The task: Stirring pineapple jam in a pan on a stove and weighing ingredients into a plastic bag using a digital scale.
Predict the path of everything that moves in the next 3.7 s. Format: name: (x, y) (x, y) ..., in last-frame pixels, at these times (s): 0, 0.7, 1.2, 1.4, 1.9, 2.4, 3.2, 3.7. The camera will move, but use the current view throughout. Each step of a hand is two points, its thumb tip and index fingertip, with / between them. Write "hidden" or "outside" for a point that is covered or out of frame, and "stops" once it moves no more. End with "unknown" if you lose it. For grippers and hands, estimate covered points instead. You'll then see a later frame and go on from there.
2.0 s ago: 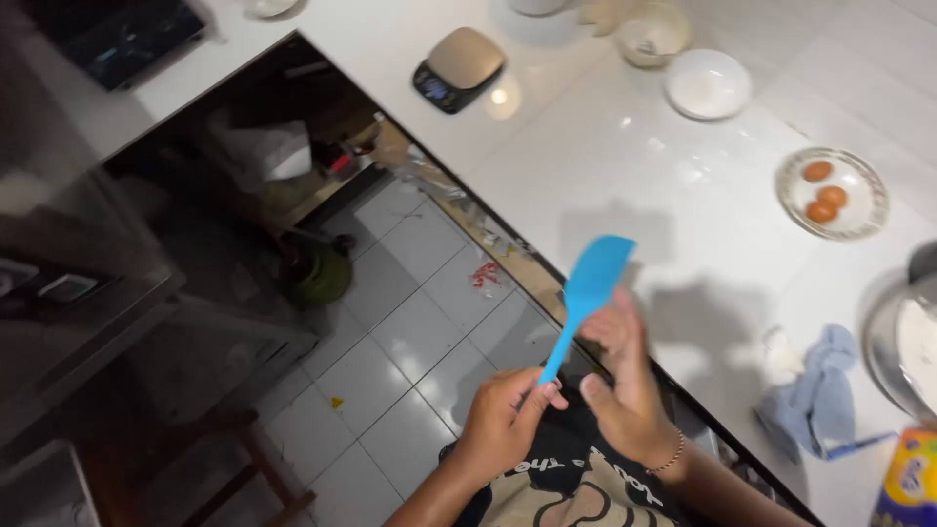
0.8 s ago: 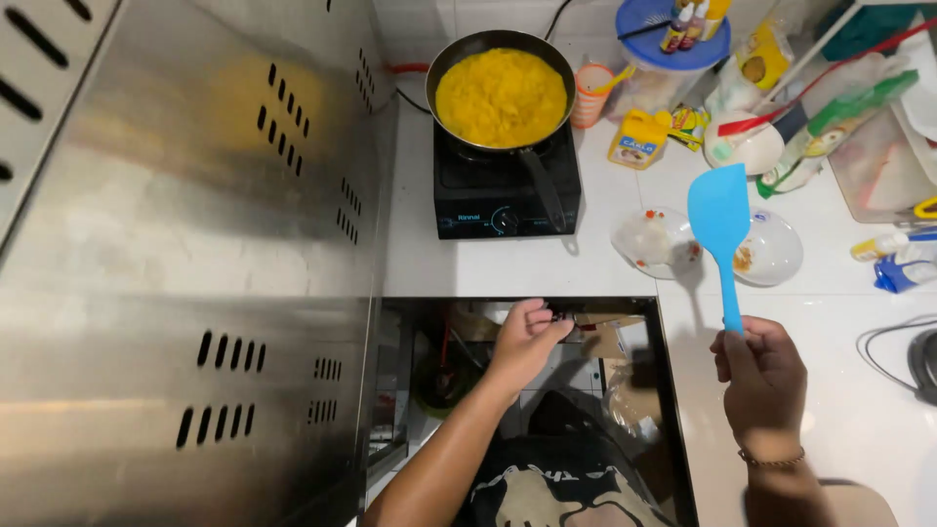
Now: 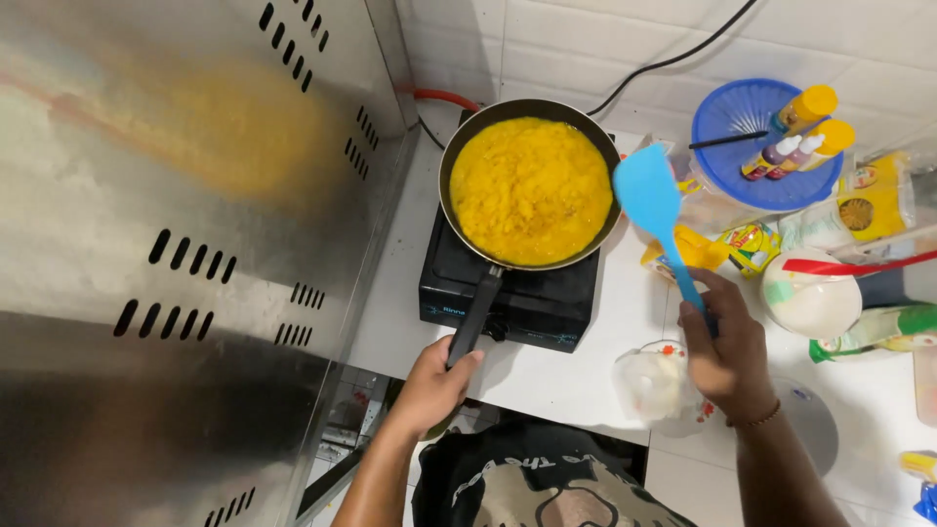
blue silicone spatula: (666, 237) (607, 151) (552, 200) (544, 212) (571, 171) (560, 145) (601, 133) (540, 189)
left hand: (479, 354)/(467, 367) (464, 337)/(460, 364) stops
right hand: (690, 308)/(694, 275) (664, 181)/(641, 157) (621, 227)/(599, 208) (607, 226)/(584, 218) (641, 190)/(611, 172) (604, 151)/(582, 144) (667, 158)/(641, 137) (619, 205)/(588, 188)

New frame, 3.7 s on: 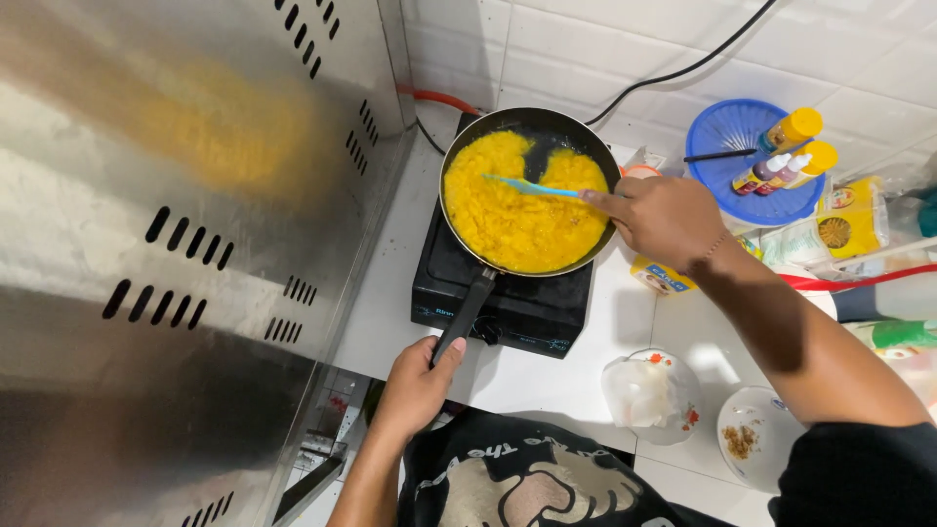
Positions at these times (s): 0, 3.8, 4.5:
blue silicone spatula: (545, 192) (587, 324) (576, 212)
left hand: (461, 340)/(453, 370) outside (412, 399)/(415, 371)
right hand: (615, 214)/(585, 196) outside (633, 266)/(618, 243)

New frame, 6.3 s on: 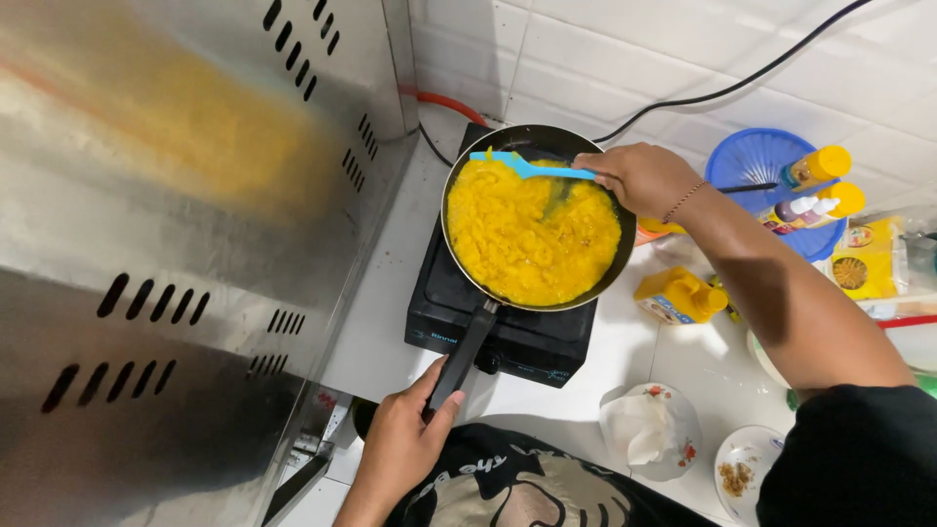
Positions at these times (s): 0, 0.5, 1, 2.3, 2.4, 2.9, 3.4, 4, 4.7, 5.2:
blue silicone spatula: (539, 171) (630, 174) (587, 263) (555, 238) (576, 242) (617, 154) (523, 150) (612, 175) (609, 274) (542, 251)
right hand: (598, 177)/(573, 166) (721, 206)/(680, 179) (626, 283)/(605, 266) (610, 261)/(594, 243) (646, 259)/(621, 245) (695, 174)/(661, 157) (593, 138)/(554, 137) (720, 184)/(663, 168) (665, 259)/(638, 267) (607, 269)/(594, 260)

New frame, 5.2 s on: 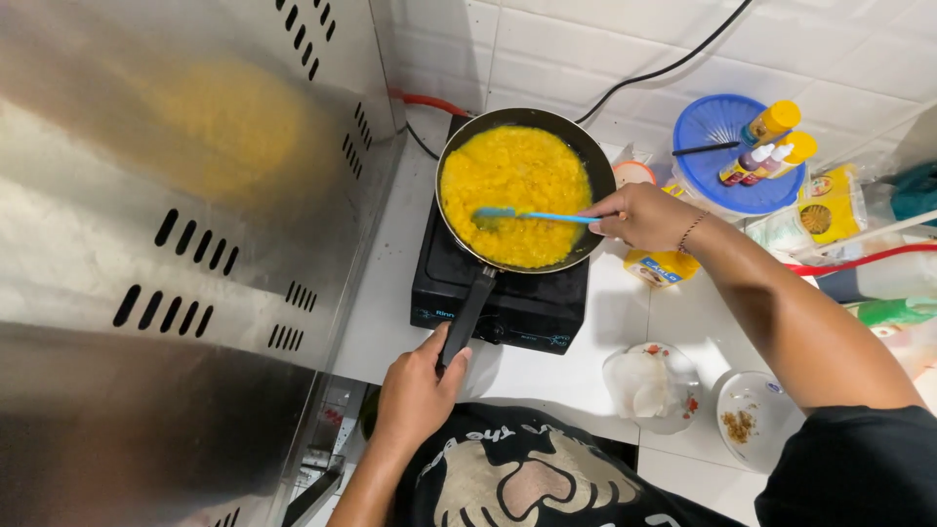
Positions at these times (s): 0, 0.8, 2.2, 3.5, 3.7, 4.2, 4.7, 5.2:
blue silicone spatula: (533, 215) (545, 212) (566, 201) (561, 184) (603, 147) (544, 205) (582, 133) (523, 153)
right hand: (594, 227)/(581, 222) (592, 221)/(572, 215) (602, 218)/(591, 205) (628, 201)/(606, 185) (656, 172)/(636, 154) (615, 220)/(584, 214) (640, 142)/(621, 135) (565, 151)/(545, 145)

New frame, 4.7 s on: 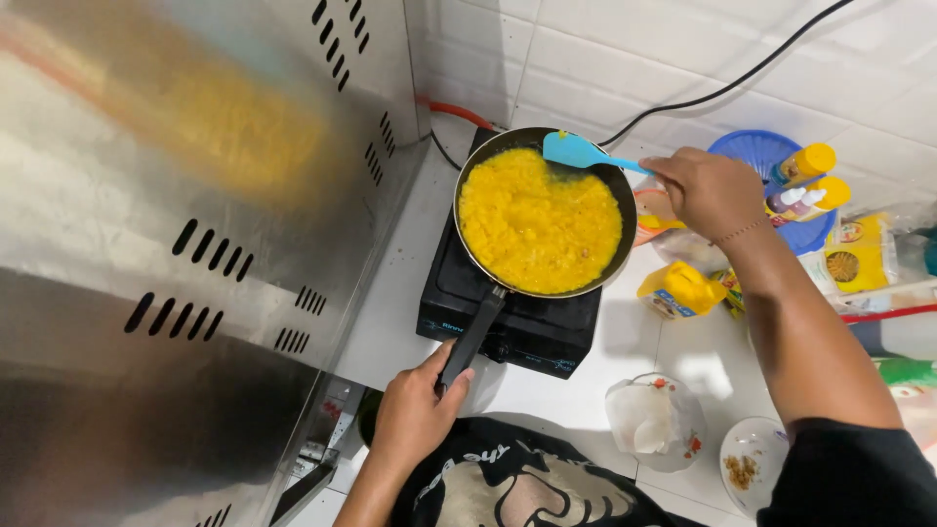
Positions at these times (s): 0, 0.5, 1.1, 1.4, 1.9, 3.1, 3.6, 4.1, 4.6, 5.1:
blue silicone spatula: (606, 160) (544, 173) (576, 223) (609, 170) (570, 234) (574, 211) (595, 194) (591, 228) (591, 162) (631, 180)
right hand: (664, 174)/(646, 165) (587, 176)/(568, 167) (655, 243)/(615, 225) (656, 196)/(640, 179) (638, 257)/(611, 239) (621, 237)/(607, 219) (633, 223)/(615, 210) (632, 256)/(617, 242) (653, 196)/(627, 166) (678, 207)/(661, 185)

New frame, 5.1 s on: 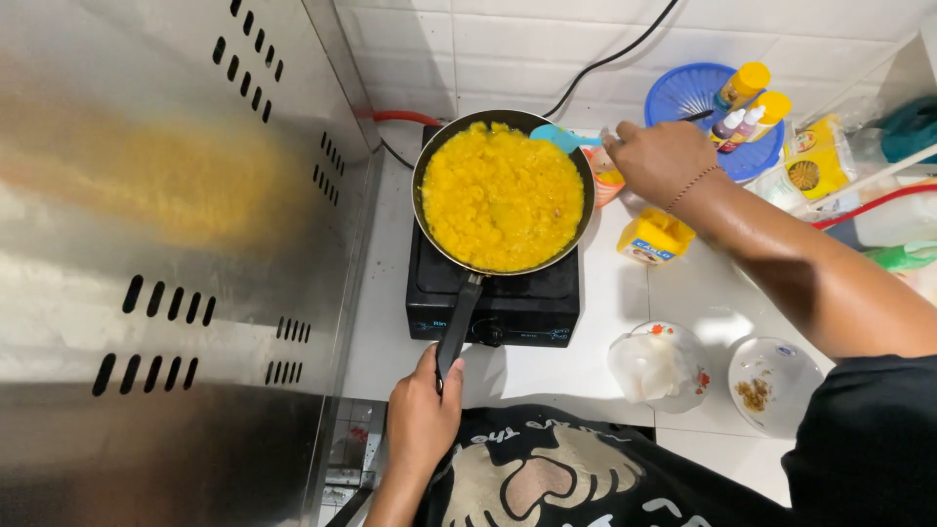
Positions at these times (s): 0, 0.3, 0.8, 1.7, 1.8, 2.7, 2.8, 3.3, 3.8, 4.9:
blue silicone spatula: (581, 141) (596, 208) (530, 243) (541, 173) (521, 193) (534, 198) (531, 203) (491, 204) (537, 220) (534, 226)
left hand: (457, 365)/(444, 351) (459, 364)/(446, 350) (459, 370)/(445, 352) (456, 365)/(445, 346) (455, 365)/(446, 349) (456, 367)/(443, 346) (456, 366)/(440, 344) (456, 367)/(447, 351) (456, 369)/(444, 345) (532, 465)/(533, 472)
right hand: (631, 156)/(611, 139) (651, 215)/(626, 218) (562, 258)/(547, 243) (591, 188)/(570, 178) (564, 202)/(543, 197) (590, 212)/(577, 211) (592, 212)/(574, 212) (550, 207)/(532, 200) (587, 264)/(563, 240) outside

